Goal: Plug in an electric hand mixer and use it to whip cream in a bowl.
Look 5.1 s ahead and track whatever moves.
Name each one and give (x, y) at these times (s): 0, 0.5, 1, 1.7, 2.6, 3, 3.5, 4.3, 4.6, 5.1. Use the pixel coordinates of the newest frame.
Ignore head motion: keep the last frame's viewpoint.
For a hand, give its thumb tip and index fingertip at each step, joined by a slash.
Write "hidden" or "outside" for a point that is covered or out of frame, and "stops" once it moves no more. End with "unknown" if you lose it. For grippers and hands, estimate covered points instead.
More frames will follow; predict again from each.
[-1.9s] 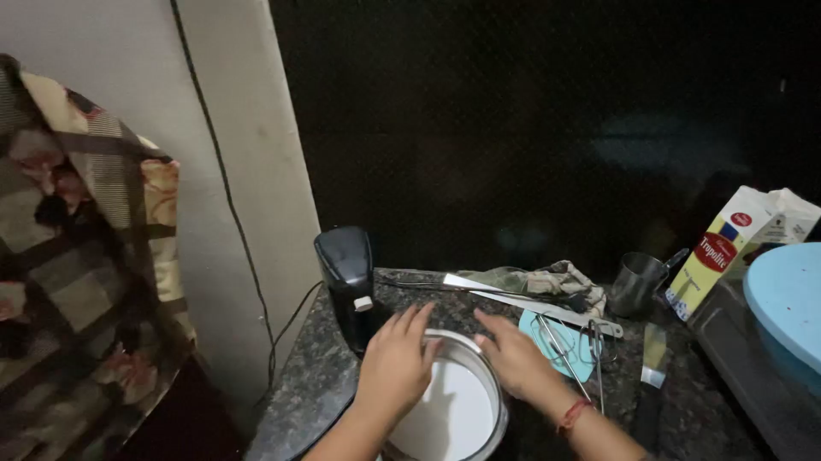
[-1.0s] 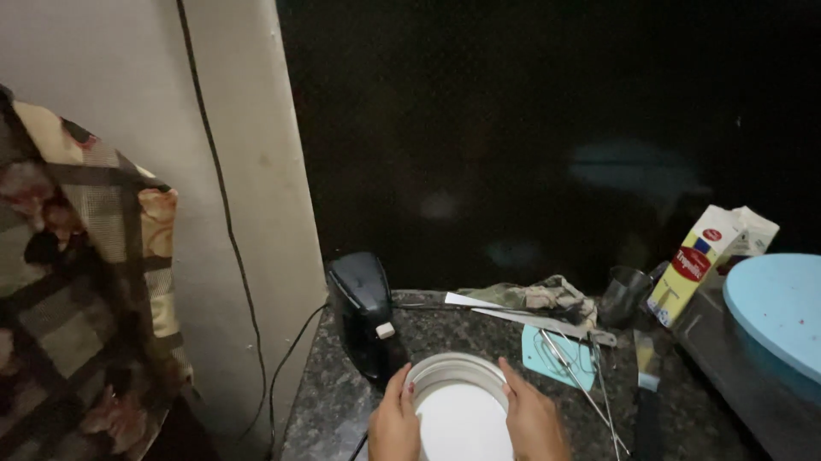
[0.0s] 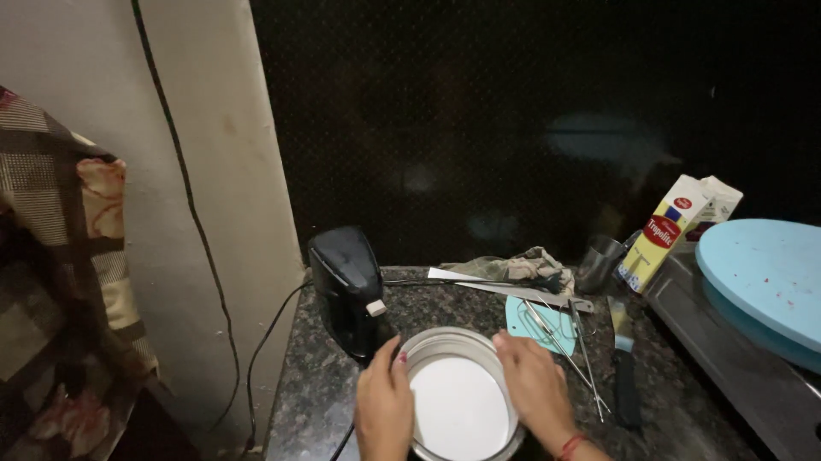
black electric hand mixer: (349, 291) (363, 276) (356, 283) (367, 309) (407, 310) (403, 304) (416, 301) (413, 295) (410, 287) (409, 283)
steel bowl of cream: (458, 396) (479, 380) stops
metal wire beater: (555, 343) (553, 315) (523, 275) (515, 278) (530, 271) (540, 291) (552, 295) (528, 286) (520, 281) (515, 271)
metal wire beater: (582, 350) hidden hidden hidden hidden hidden hidden hidden hidden (606, 325)
left hand: (399, 358)/(395, 339) (403, 312)/(366, 305) (404, 308)/(375, 314) (366, 312)/(359, 316) (388, 301)/(386, 305) (381, 290)/(380, 275) (393, 291)/(394, 269) (385, 294)/(378, 274) (383, 287)/(376, 267) (386, 280)/(375, 263)
right hand: (499, 344)/(503, 336) (539, 327)/(543, 314) (515, 279)/(547, 260) (577, 248)/(554, 259) (592, 253)/(553, 252) (614, 276)/(565, 262) (606, 274)/(579, 283) (587, 241)/(547, 255) (592, 246)/(545, 251) (602, 313)/(630, 298)

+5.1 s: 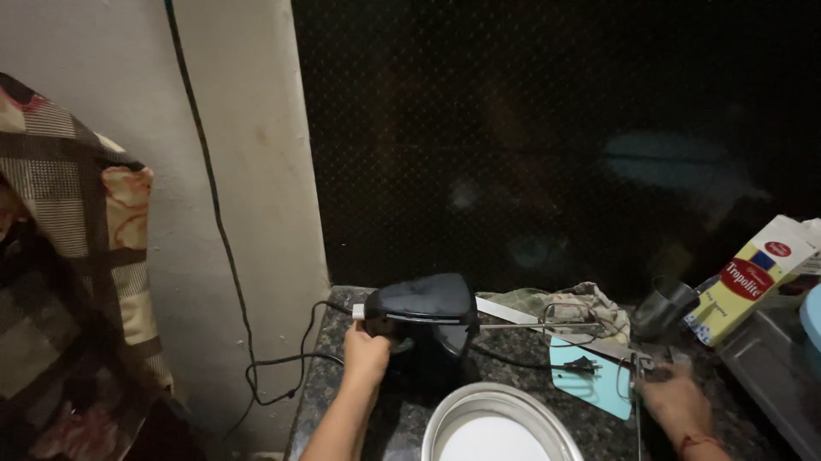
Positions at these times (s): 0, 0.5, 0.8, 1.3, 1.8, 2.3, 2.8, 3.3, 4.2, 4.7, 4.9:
metal wire beater: (639, 391) (648, 375) (660, 324) (551, 298) (549, 299) (550, 291) (548, 292) (546, 292) (546, 308) stops
left hand: (396, 334)/(387, 313) (394, 333)/(385, 313) (394, 339)/(383, 320) (388, 337)/(383, 321) (389, 341)/(380, 326) (389, 339)/(380, 327) (386, 348)/(378, 336) (387, 349)/(386, 332) stops
right hand: (636, 382)/(669, 367) (697, 342)/(684, 347) (743, 308)/(720, 306) (611, 280)/(593, 279) (608, 283)/(593, 282) (613, 277)/(584, 277) (617, 276)/(590, 270) (616, 276)/(593, 270) (612, 297)/(586, 292) (603, 322)/(580, 309) (607, 315)/(583, 300)

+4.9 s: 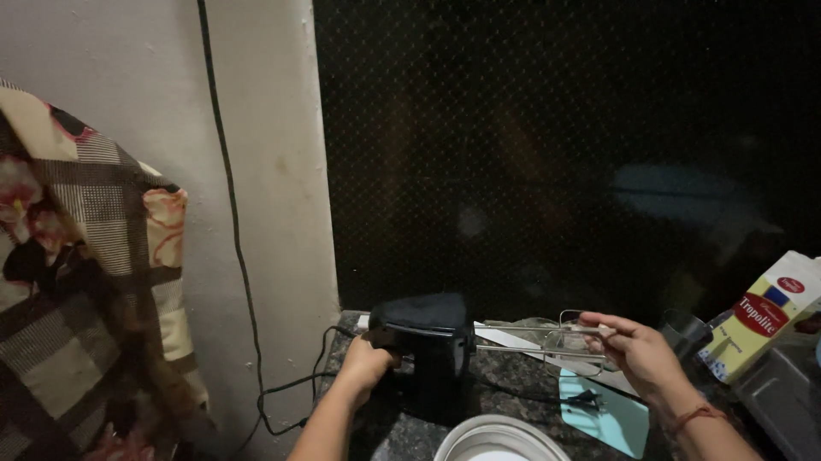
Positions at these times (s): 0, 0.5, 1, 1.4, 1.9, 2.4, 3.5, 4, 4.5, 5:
black electric hand mixer: (422, 351) (421, 355) (419, 355) (425, 360) (422, 360) (420, 361) (427, 363) stops
metal wire beater: (539, 352) (540, 365) (539, 361) (541, 363) (540, 365) (534, 362) (539, 366) stops
metal wire beater: (545, 329) (543, 329) (542, 326) (540, 338) (534, 341) (532, 341) (536, 341) stops
right hand: (609, 333)/(586, 317) (607, 322)/(587, 321) (606, 321)/(588, 314) (579, 324)/(562, 325) (596, 322)/(576, 314) (579, 319)/(551, 338) (570, 323)/(548, 340) (569, 325)/(550, 326) (570, 313)/(563, 344) (607, 292)/(571, 318)

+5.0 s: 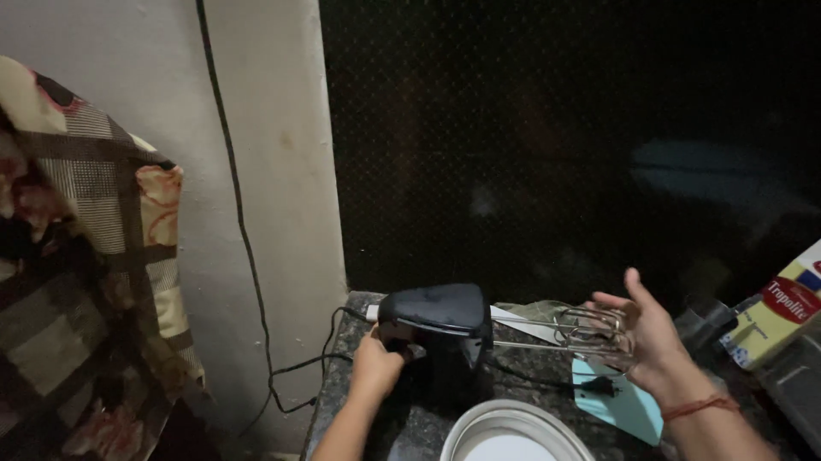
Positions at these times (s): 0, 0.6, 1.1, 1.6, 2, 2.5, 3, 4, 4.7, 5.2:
metal wire beater: (557, 325) (557, 328) (559, 327) (567, 320) (564, 317) (562, 314) (564, 313) (567, 313) (558, 311) (558, 311)
black two-pin plug with cord: (598, 385) (598, 385) (598, 385) (598, 385) (598, 385) (598, 385) (598, 385) (614, 364) (551, 166) (421, 49)
left hand: (414, 351)/(401, 329) (412, 350)/(405, 331) (407, 347)/(400, 328) (418, 352)/(410, 327) (414, 349)/(404, 323) (414, 345)/(405, 319) (412, 341)/(403, 320) (407, 359)/(400, 324) (371, 270)/(375, 259) (422, 110)/(417, 107)
right hand: (636, 271)/(592, 298) (590, 305)/(588, 318) (638, 306)/(613, 327) (669, 280)/(608, 295) (619, 304)/(609, 315) (623, 306)/(602, 307) (656, 321)/(621, 316) (607, 338)/(601, 320) (565, 187)/(557, 172) (439, 73)/(437, 79)

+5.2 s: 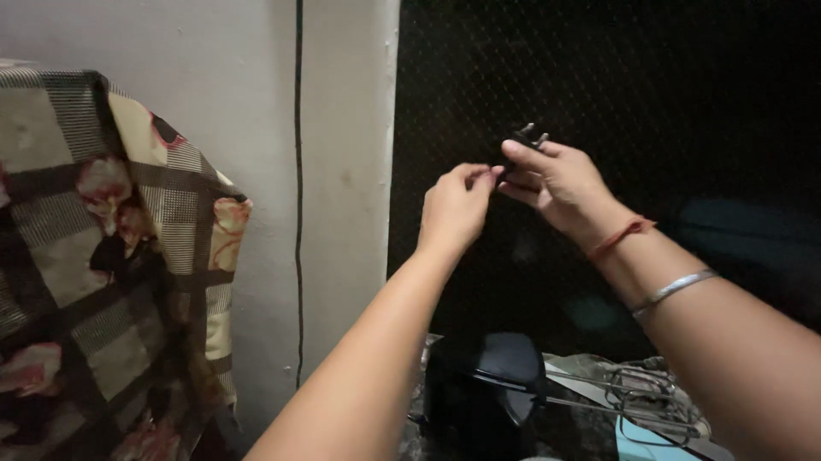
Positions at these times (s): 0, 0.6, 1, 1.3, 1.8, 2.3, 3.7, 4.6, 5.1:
black two-pin plug with cord: (521, 143) (466, 168) (435, 160) (434, 118) (390, 27) outside outside outside outside
left hand: (494, 178)/(486, 172) (463, 151)/(453, 163) (425, 150)/(415, 163) (347, 139)/(357, 135) (333, 21)/(343, 32) outside outside outside outside
right hand: (516, 146)/(512, 150) (457, 176)/(454, 184) (441, 166)/(438, 189) (435, 120)/(426, 146) (392, 44)/(393, 51) outside outside outside outside

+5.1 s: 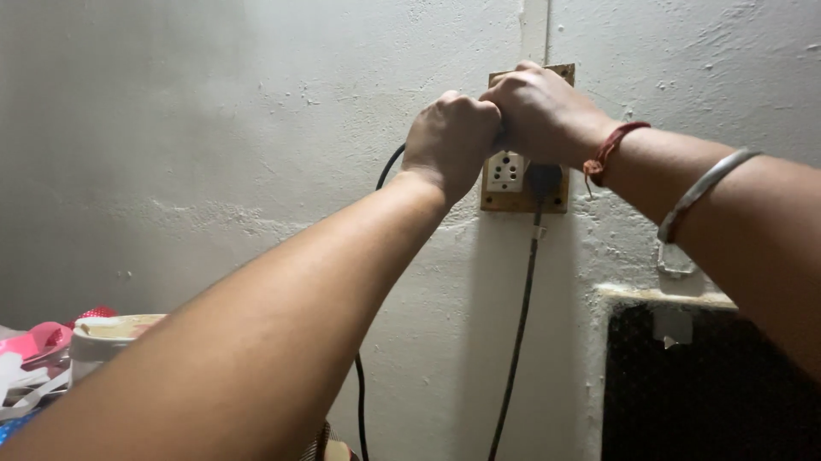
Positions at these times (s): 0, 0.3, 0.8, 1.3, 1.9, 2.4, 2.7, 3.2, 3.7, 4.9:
black two-pin plug with cord: (498, 133) (494, 128) (491, 136) (508, 141) (527, 118) (504, 143) (505, 148) (496, 178) (493, 198) (497, 212)
left hand: (497, 134)/(477, 135) (480, 122)/(470, 130) (472, 151)/(467, 142) (484, 136)/(493, 131) (519, 108)/(530, 99) (479, 110)/(484, 107) (466, 115)/(469, 113) (457, 124)/(462, 129) (437, 139)/(441, 141) (436, 148)/(445, 161)
right hand: (479, 142)/(489, 129) (485, 137)/(493, 126) (499, 141)/(498, 132) (516, 149)/(521, 132) (535, 117)/(529, 100) (508, 135)/(509, 136) (503, 143)/(513, 141) (494, 172)/(508, 182) (493, 196)/(525, 211) (499, 216)/(503, 213)

